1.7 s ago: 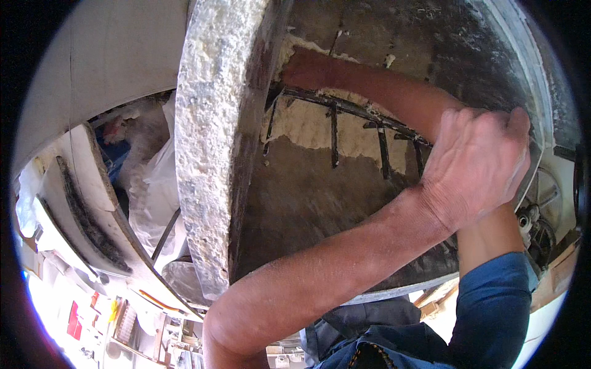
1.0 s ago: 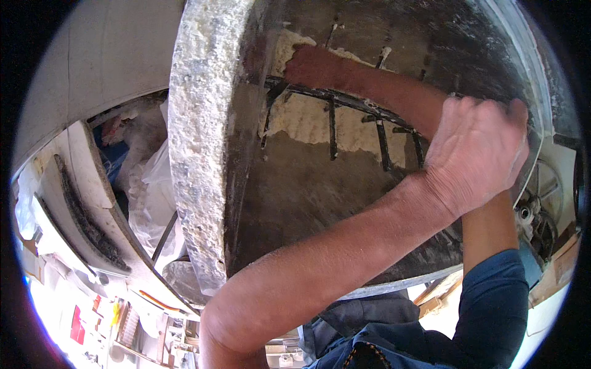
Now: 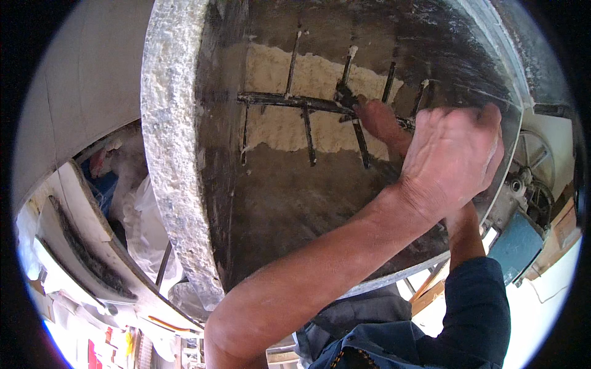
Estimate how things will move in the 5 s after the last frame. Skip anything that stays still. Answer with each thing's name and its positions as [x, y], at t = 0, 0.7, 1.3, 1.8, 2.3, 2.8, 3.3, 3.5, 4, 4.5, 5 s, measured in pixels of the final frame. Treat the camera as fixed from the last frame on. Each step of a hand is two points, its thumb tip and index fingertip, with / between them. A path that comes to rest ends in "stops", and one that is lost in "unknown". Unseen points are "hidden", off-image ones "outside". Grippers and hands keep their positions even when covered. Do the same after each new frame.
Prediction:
metal putty scraper: [347, 97] [350, 102] [372, 79] [323, 119] [289, 148] [286, 131] [299, 208] [256, 175] [251, 144] [246, 123] [241, 117]
left hand: [490, 134]/[481, 133] [488, 164]/[482, 140] [488, 169]/[483, 147] [492, 144]/[480, 138] [489, 154]/[479, 144] [489, 171]/[480, 151] [496, 143]/[485, 135] [502, 117]/[491, 90] [498, 141]/[490, 121] [498, 153]/[491, 128] [496, 150]/[488, 132]
right hand: [362, 104]/[363, 94] [363, 100]/[365, 92] [380, 95]/[375, 86] [317, 137]/[321, 131] [301, 146]/[301, 138] [291, 149]/[293, 141] [308, 199]/[310, 188] [276, 161]/[282, 156] [257, 144]/[265, 147] [251, 121]/[258, 131] [251, 136]/[258, 137]

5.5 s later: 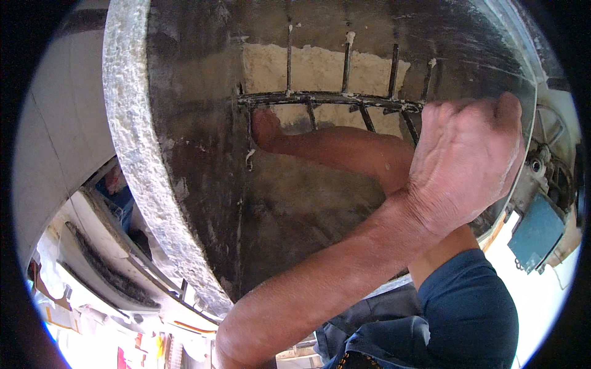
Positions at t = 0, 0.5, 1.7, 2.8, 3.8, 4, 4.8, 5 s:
metal putty scraper: [249, 118] [262, 66] [263, 40] hidden [381, 166] [391, 168] [442, 183] [456, 187]
left hand: [508, 134]/[498, 122] [514, 138]/[504, 116] [507, 120]/[501, 123] [492, 73]/[490, 77] [486, 53]/[482, 72] [466, 42]/[457, 58] [525, 66]/[490, 71] [536, 67]/[495, 68]
right hand: [251, 137]/[256, 137] [277, 75]/[280, 73] [256, 55]/[260, 62] [338, 75]/[331, 67] [379, 152]/[377, 148] [362, 128]/[364, 119] [459, 193]/[463, 193] [462, 182]/[467, 181]

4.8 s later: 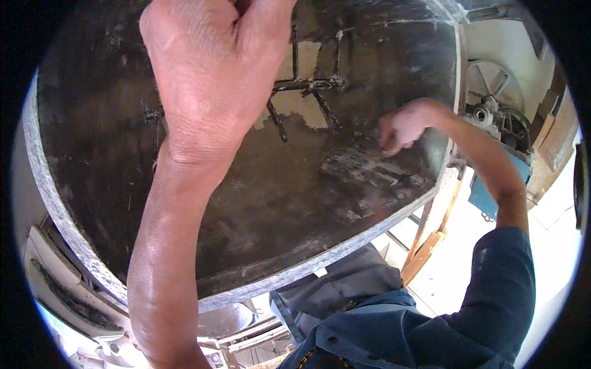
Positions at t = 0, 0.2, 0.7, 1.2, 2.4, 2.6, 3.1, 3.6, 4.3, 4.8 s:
metal putty scraper: [369, 152] [386, 153] [417, 168] [298, 70] [362, 84] [350, 142] [275, 349] outside outside outside
steel cleaver: hidden hidden hidden hidden hidden hidden [166, 357] [166, 357] [169, 365] outside
left hand: outside outside outside outside [304, 23]/[294, 51] [361, 175]/[356, 173] [294, 355]/[308, 328] outside outside outside/[219, 368]
right hand: [387, 156]/[394, 156] [391, 146]/[397, 144] [428, 163]/[413, 162] [309, 73]/[307, 73] [375, 122]/[377, 101] [374, 187]/[388, 164] [410, 144]/[408, 133] [210, 358]/[203, 354] [177, 361]/[168, 356] outside

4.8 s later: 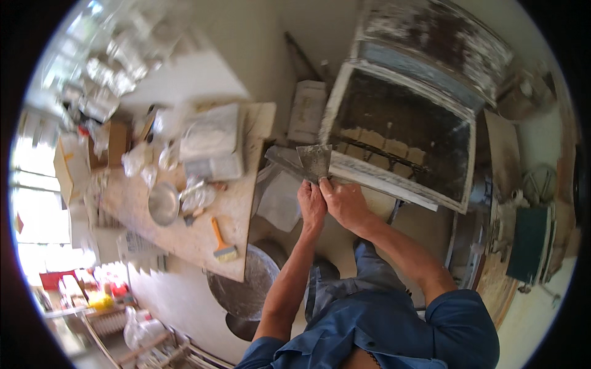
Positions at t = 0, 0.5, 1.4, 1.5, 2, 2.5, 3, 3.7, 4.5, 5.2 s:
metal putty scraper: [314, 166] [388, 146] [398, 135] [395, 133] [396, 140] [399, 143] [397, 148] [390, 139] [384, 134] [385, 149]
steel cleaver: [293, 167] [398, 117] [399, 141] [397, 141] [417, 130] [392, 136] [423, 130] [426, 145] [395, 148] [420, 140]
left hand: [313, 177]/[320, 179] [388, 154]/[390, 163] [399, 147]/[401, 153] [396, 146]/[399, 150] [397, 154]/[398, 157] [398, 157]/[399, 163] [396, 161]/[399, 164] [389, 150]/[392, 153] [387, 148]/[389, 150] [369, 158]/[365, 150]
right hand: [326, 191]/[325, 180] [401, 156]/[405, 152] [409, 175]/[413, 168] [407, 174]/[411, 168] [421, 165]/[425, 160] [405, 167]/[407, 161] [421, 139]/[422, 150] [425, 157]/[429, 171] [406, 177]/[406, 162] [445, 157]/[439, 148]

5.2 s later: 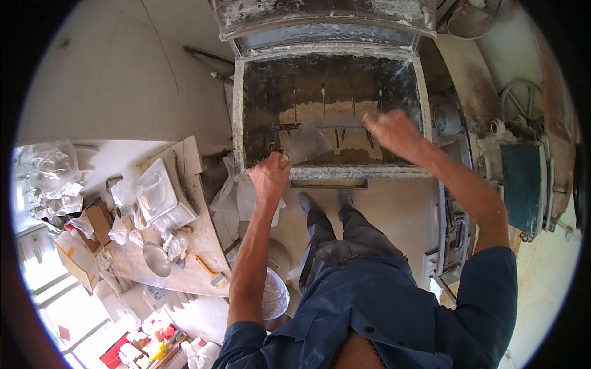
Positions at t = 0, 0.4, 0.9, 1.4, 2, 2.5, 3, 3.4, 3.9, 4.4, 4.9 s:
metal putty scraper: [302, 148] [285, 139] [308, 150] [315, 151] [296, 133] [301, 146] [300, 148] [311, 161] [320, 152] [305, 141] [292, 138]
steel cleaver: [338, 123] [322, 146] [310, 133] [314, 105] [345, 155] [349, 122] [304, 139] [356, 104] [345, 135] [371, 134] [366, 162]
left hand: [288, 165]/[279, 161] [299, 152]/[300, 161] [321, 173]/[315, 180] [320, 174]/[315, 181] [304, 152]/[298, 161] [283, 165]/[277, 163] [321, 163]/[313, 173] [327, 183]/[320, 189] [332, 175]/[328, 182] [317, 165]/[310, 171] [296, 162]/[291, 166]
right hand: [379, 129]/[370, 120] [357, 160]/[352, 148] [342, 150]/[341, 140] [350, 130]/[352, 125] [369, 177]/[365, 162] [386, 129]/[379, 123] [337, 163]/[336, 152] [364, 119]/[363, 132] [360, 145]/[364, 163] [379, 155]/[379, 168] [381, 168]/[378, 157]

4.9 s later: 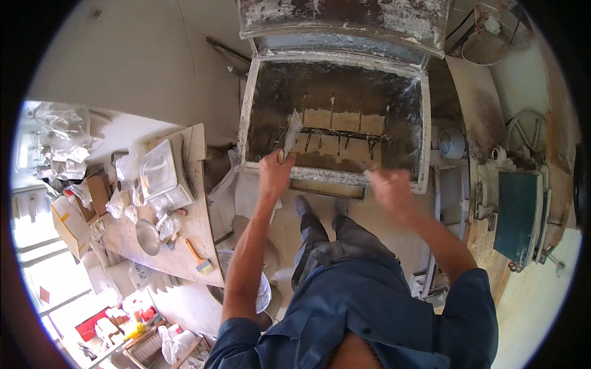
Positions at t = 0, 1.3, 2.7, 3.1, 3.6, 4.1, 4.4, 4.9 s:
steel cleaver: [356, 167] [167, 266] hidden hidden hidden hidden hidden [193, 347]
wooden tray with noodles: hidden hidden [444, 345] [444, 345] [444, 345] [444, 350] [448, 340] [460, 314]
left hand: [292, 160]/[286, 163] [216, 273]/[221, 277] [336, 106]/[338, 105] [342, 166]/[346, 156] [341, 257]/[340, 258] [433, 328]/[436, 315] [421, 337]/[426, 318] [401, 327]/[400, 302]
right hand: [370, 174]/[369, 164] [212, 243]/[219, 242] [340, 175]/[357, 144] [413, 271]/[415, 265] [410, 356]/[402, 351] [407, 360]/[409, 359] [408, 360]/[410, 355] outside/[454, 357]

